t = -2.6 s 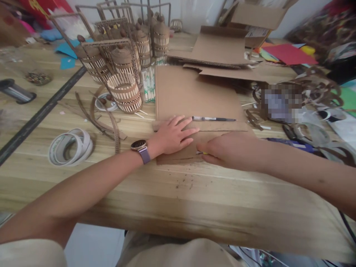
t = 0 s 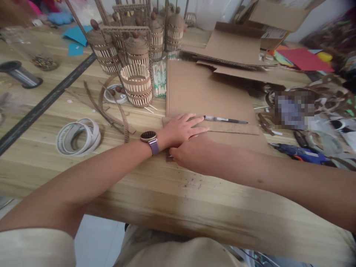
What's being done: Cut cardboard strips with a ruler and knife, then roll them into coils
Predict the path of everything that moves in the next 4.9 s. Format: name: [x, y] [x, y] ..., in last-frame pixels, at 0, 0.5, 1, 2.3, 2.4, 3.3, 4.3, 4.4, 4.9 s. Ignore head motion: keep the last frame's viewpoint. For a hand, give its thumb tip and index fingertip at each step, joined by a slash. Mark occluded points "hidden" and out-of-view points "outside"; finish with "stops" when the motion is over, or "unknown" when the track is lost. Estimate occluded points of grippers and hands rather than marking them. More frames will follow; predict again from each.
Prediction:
yellow and black utility knife: hidden hidden [259, 153] [238, 150] [238, 149] [221, 160] hidden hidden [222, 207]

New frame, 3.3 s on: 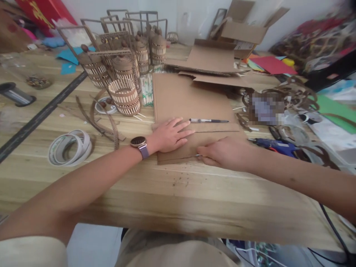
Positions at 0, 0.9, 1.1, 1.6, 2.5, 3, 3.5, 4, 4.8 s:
yellow and black utility knife: [200, 156] hidden hidden [193, 192] [217, 193] stops
left hand: [186, 140]/[193, 131] [186, 140]/[194, 131] [186, 140]/[193, 131] [180, 134]/[188, 131] [162, 157]/[161, 149] [156, 156]/[159, 148] [176, 138]/[172, 135] [172, 128]/[167, 129] [165, 124]/[163, 130]
right hand: [199, 156]/[200, 156] [229, 153]/[227, 153] [238, 153]/[237, 152] [188, 197]/[192, 196] unknown

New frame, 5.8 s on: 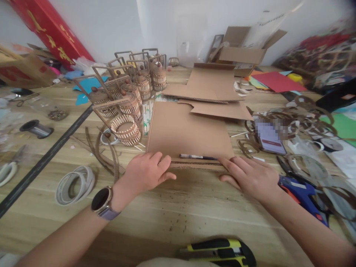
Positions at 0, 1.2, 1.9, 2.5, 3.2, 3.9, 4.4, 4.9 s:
yellow and black utility knife: [219, 251] [219, 251] [219, 251] [219, 251] [214, 260] [252, 222] [228, 213] [289, 229]
large brown cardboard sheet: [188, 134] [188, 134] [188, 142] [186, 151] [186, 154] stops
left hand: [173, 170]/[164, 162] [173, 165]/[165, 165] [161, 182]/[172, 177] [147, 205]/[173, 200] [140, 209]/[170, 202] [143, 206]/[170, 202] [150, 208]/[170, 203] [145, 207]/[169, 204]
right hand: [223, 169]/[218, 159] [219, 168]/[220, 166] [245, 190]/[228, 177] [250, 215]/[224, 197] [229, 263]/[215, 236] [256, 236]/[242, 230] [234, 221]/[223, 225] [287, 237]/[279, 222]

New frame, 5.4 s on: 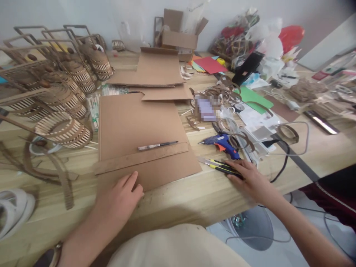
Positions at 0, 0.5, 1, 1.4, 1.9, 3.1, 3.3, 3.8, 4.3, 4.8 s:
yellow and black utility knife: [222, 168] [217, 165] [214, 168] [214, 170] [213, 168] [217, 176] [215, 175] [216, 170] [214, 176] [213, 165]
narrow cardboard strip: [143, 157] [143, 157] [143, 157] [143, 157] [143, 157] [143, 157] [134, 158] [135, 156] [135, 157] hidden
left hand: [134, 189]/[134, 191] [179, 186]/[184, 168] [182, 184]/[192, 169] [183, 183]/[192, 169] [184, 181]/[191, 165] [184, 172]/[189, 160] [172, 172]/[180, 162] [173, 165]/[180, 155] [173, 165]/[180, 156] unknown
right hand: [228, 173]/[222, 161] [224, 167]/[214, 159] [215, 171]/[208, 163] [216, 175]/[209, 166] [215, 172]/[207, 162] [213, 177]/[210, 167] [212, 176]/[209, 166] [213, 172]/[209, 162] [212, 177]/[209, 167] [211, 168]/[209, 159]

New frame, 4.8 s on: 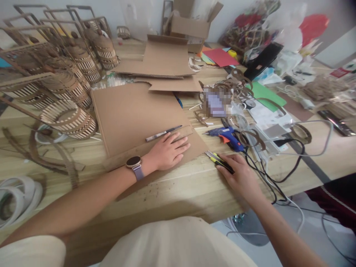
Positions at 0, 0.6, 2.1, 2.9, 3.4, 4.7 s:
yellow and black utility knife: [221, 163] [219, 166] [210, 170] [206, 173] [201, 179] [192, 177]
right hand: [220, 165]/[217, 156] [217, 168]/[214, 159] [208, 172]/[206, 162] [204, 177]/[203, 167] [199, 181]/[197, 171] [192, 182]/[188, 172]

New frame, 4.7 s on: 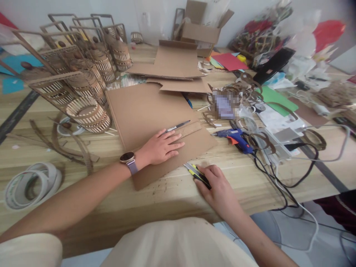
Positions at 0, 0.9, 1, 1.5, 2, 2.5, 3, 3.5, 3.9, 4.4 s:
yellow and black utility knife: [199, 176] [192, 187] [192, 186] [184, 184] [184, 187] [189, 183] [187, 187] [185, 186] [179, 190] [174, 195]
narrow cardboard strip: [188, 130] [189, 130] [189, 130] [188, 130] [188, 130] [182, 133] stops
left hand: [178, 153]/[184, 144] [178, 152]/[184, 144] [178, 152]/[183, 144] [178, 151]/[183, 144] [178, 151]/[183, 144] [161, 159]/[170, 150] unknown
right hand: [199, 181]/[196, 170] [191, 187]/[186, 176] [190, 187]/[185, 177] [185, 189]/[179, 179] [183, 190]/[178, 179] [187, 186]/[182, 176] [185, 191]/[179, 175] [184, 191]/[176, 175] [179, 196]/[171, 180] [174, 200]/[164, 184]

